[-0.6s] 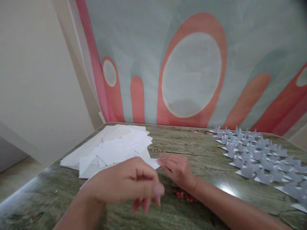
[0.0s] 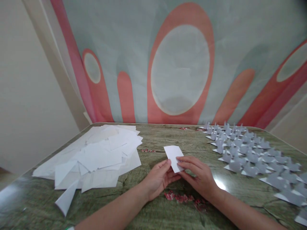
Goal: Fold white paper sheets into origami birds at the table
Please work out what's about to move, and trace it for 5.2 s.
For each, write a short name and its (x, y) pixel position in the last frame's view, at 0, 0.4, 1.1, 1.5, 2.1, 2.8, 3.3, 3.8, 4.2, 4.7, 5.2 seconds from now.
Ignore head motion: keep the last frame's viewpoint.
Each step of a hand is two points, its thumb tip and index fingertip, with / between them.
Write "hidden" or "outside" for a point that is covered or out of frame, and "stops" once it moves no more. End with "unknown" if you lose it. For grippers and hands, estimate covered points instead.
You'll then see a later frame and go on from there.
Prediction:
white paper square: (174, 158) (173, 161) (173, 162) (173, 162) (172, 162) (173, 162) (173, 161) (182, 153) (175, 164) (178, 163) (178, 167)
small stack of white paper squares: hidden hidden hidden hidden hidden hidden (169, 165) (159, 156) (123, 161) (126, 163) (126, 163)
left hand: (172, 161)/(179, 160) (171, 165)/(176, 162) (172, 167)/(176, 163) (172, 167)/(174, 162) (171, 166)/(173, 163) (172, 167)/(174, 163) (175, 169)/(176, 162) (154, 162)/(153, 162) (117, 166)/(111, 154) (172, 175)/(176, 156) (172, 166)/(174, 158)
right hand: (181, 172)/(177, 166) (180, 178)/(178, 170) (182, 178)/(177, 169) (181, 178)/(177, 170) (182, 177)/(177, 170) (182, 176)/(176, 169) (183, 174)/(177, 167) (193, 163)/(187, 160) (184, 174)/(178, 175) (184, 169)/(181, 172) (184, 164)/(187, 170)

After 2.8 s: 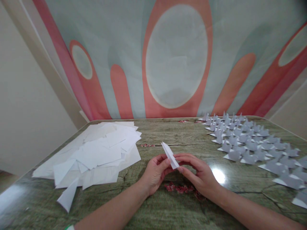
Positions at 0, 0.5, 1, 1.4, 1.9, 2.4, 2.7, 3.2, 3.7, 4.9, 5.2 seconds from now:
white paper square: (171, 155) (171, 154) (180, 146) (174, 157) (177, 156) (177, 160) stops
small stack of white paper squares: hidden (168, 158) (157, 151) (121, 158) (124, 159) stops
left hand: (171, 160)/(172, 157) (173, 162)/(175, 156) (152, 157)/(151, 156) (116, 163)/(109, 151) (171, 168)/(174, 149) (171, 159)/(173, 151) (172, 163)/(176, 160) (173, 166)/(177, 160) (172, 164)/(177, 159) (174, 167)/(176, 161) (175, 168)/(177, 160)
right hand: (181, 169)/(175, 162) (182, 167)/(176, 160) (192, 155)/(185, 152) (183, 166)/(177, 167) (183, 162)/(180, 164) (183, 156)/(186, 162) (183, 157)/(186, 161) (182, 155)/(187, 160) (183, 155)/(187, 160) (183, 155)/(186, 160) (182, 155)/(184, 157)

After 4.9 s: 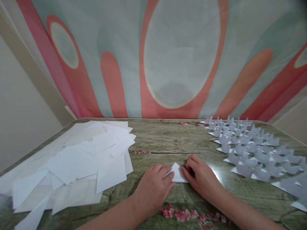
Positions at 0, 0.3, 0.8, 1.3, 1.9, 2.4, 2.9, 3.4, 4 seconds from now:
left hand: (174, 185)/(177, 176) (175, 186)/(178, 175) (176, 190)/(177, 175) (178, 193)/(177, 175) (179, 195)/(177, 175) (179, 195)/(177, 174) (180, 194)/(177, 175) (188, 209)/(184, 184) (178, 207)/(169, 183)
right hand: (184, 168)/(188, 174) (184, 168)/(186, 171) (189, 188)/(179, 182) (184, 191)/(176, 180) (180, 196)/(176, 181) (192, 194)/(196, 182) (190, 193)/(182, 180) stops

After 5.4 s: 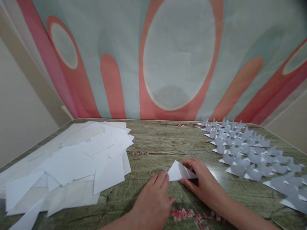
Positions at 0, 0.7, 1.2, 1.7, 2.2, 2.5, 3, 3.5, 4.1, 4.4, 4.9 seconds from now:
white paper square: (178, 172) (179, 180) (183, 185) (183, 192) (181, 187) (180, 183) (177, 176) (178, 186) (176, 173) (177, 175) (176, 176)
left hand: (175, 198)/(171, 184) (176, 198)/(176, 172) (169, 190)/(182, 181) (176, 199)/(180, 170) (173, 191)/(178, 189) (174, 189)/(178, 186) (171, 182)/(169, 190) (172, 200)/(175, 192) (169, 179)/(168, 187) (170, 181)/(171, 182) (171, 187)/(178, 175)
right hand: (184, 178)/(184, 164) (192, 181)/(183, 182) (191, 184)/(179, 181) (189, 187)/(179, 187) (193, 183)/(182, 182) (189, 190)/(179, 185) (186, 180)/(184, 184) (187, 194)/(175, 190) (184, 175)/(183, 179) (185, 172)/(185, 181) (183, 173)/(183, 179)

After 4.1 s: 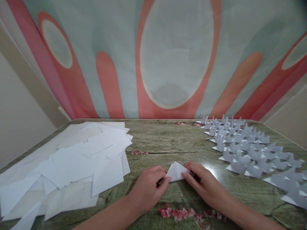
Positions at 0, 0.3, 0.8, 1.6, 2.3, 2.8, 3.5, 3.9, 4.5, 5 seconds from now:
left hand: (169, 178)/(168, 187) (170, 180)/(171, 181) (171, 186)/(178, 174) (171, 184)/(176, 173) (171, 184)/(175, 173) (171, 185)/(175, 174) (173, 186)/(175, 174) (175, 191)/(175, 174) (179, 196)/(174, 173) (179, 197)/(174, 173)
right hand: (184, 174)/(183, 178) (185, 171)/(185, 180) (183, 172)/(183, 178) (183, 180)/(177, 174) (183, 178)/(178, 173) (184, 178)/(178, 174) (182, 181)/(175, 173) (182, 186)/(174, 179) (187, 197)/(178, 180) (202, 197)/(193, 188)

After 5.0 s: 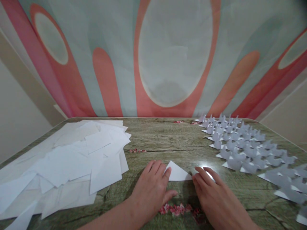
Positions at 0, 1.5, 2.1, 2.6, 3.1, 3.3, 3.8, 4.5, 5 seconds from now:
white paper square: (176, 172) (174, 173) (178, 169) (179, 168) (176, 167) (176, 164) (176, 161) stops
left hand: (177, 194)/(172, 171) (168, 197)/(164, 188) (173, 177)/(173, 162) (167, 169)/(173, 169) (173, 177)/(175, 172) (174, 170)/(175, 171) (171, 163)/(164, 165) (190, 204)/(183, 165) (190, 203)/(183, 166)
right hand: (199, 193)/(191, 185) (197, 190)/(189, 180) (186, 165)/(180, 164) (185, 163)/(179, 163) (183, 173)/(178, 169) (182, 179)/(179, 173) (183, 157)/(183, 163) (182, 157)/(182, 160) (183, 159)/(179, 158)

